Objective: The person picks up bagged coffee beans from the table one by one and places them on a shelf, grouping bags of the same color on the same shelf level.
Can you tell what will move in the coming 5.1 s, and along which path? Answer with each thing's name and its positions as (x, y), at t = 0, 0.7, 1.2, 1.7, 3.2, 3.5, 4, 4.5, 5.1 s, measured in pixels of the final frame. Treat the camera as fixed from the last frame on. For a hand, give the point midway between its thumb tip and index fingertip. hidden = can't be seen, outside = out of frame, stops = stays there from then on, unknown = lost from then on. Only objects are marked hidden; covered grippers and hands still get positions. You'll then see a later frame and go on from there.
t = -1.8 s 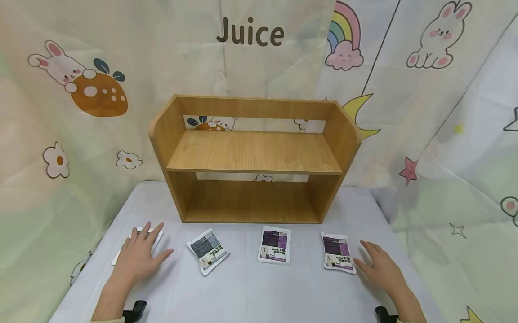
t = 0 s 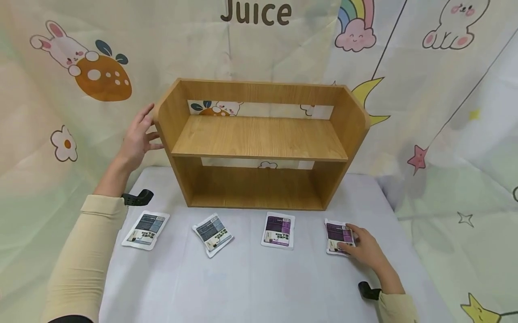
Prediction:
purple and white coffee bag: (339, 238) (339, 240) (337, 238) (334, 223) (256, 133) (237, 125) (222, 123) (222, 126) (222, 130)
left hand: (155, 110) (160, 96) stops
right hand: (345, 238) (339, 237) (338, 235) (335, 220) (257, 127) (238, 117) (224, 117) (224, 120) (226, 123)

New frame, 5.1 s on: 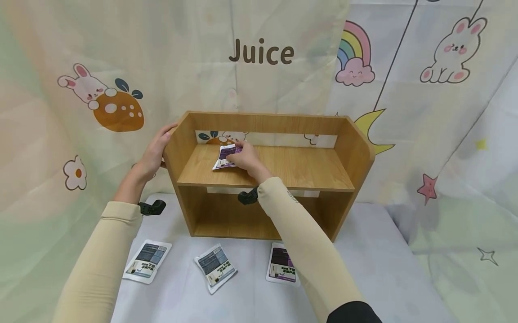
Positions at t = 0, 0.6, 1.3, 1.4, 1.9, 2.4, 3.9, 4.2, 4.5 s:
right hand: (232, 149) (231, 152) (231, 154) (231, 153) (232, 153) (239, 155) (299, 236) (298, 249) (298, 255)

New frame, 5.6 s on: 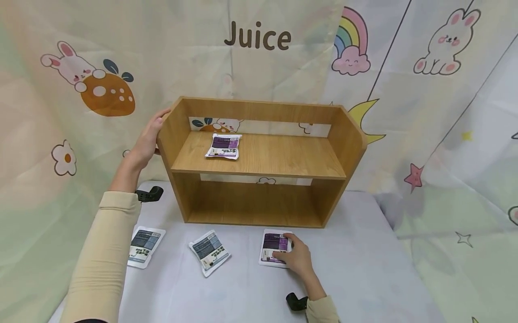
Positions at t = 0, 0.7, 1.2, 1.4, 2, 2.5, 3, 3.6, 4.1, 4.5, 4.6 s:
purple and white coffee bag: (276, 248) (285, 237) (300, 217) (303, 208) (310, 174) (305, 157) (300, 150) stops
right hand: (281, 246) (287, 233) (303, 212) (306, 205) (314, 166) (307, 149) (303, 143) stops

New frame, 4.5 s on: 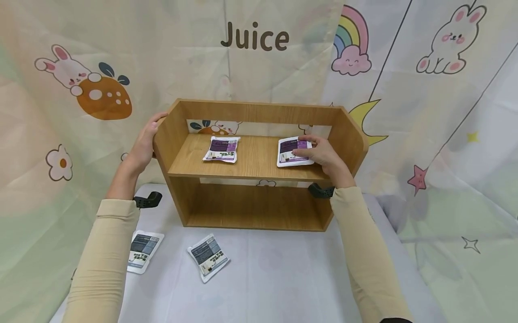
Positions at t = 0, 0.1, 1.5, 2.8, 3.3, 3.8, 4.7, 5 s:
left hand: (163, 117) (163, 117) (162, 117) (162, 118) (162, 118) (162, 117) (159, 122) (161, 144)
right hand: (299, 144) (299, 144) (297, 148) (345, 105) (368, 112) (375, 121) (365, 128) (364, 128)

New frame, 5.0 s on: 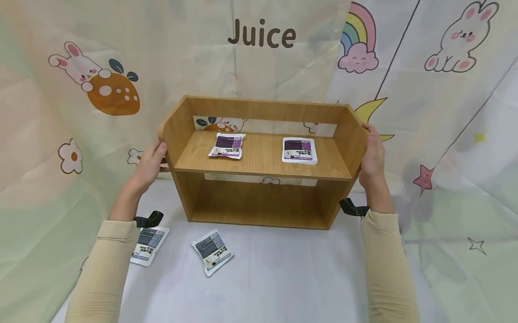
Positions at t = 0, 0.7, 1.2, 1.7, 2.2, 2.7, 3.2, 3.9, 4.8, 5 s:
gray-blue and white coffee bag: (213, 252) (213, 252) (213, 252) (213, 254) (213, 252) (213, 247) (219, 231) (223, 210) (227, 199) (226, 200)
left hand: (168, 140) (179, 205) (191, 241) (207, 248) (211, 248) (214, 244) (217, 227) (225, 206) (228, 194) (229, 196)

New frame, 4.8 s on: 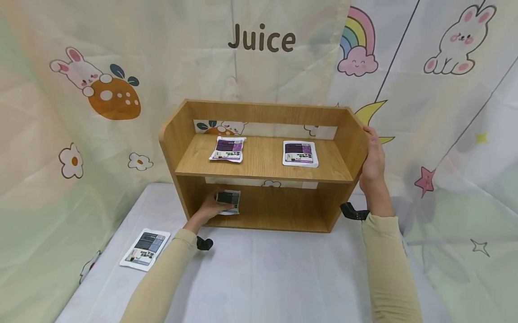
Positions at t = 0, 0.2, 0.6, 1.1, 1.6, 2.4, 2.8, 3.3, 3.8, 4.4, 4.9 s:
left hand: (229, 197) (229, 199) (230, 200) (231, 200) (232, 201) (233, 206) (223, 220) (193, 239) (161, 247) (145, 254) (150, 254)

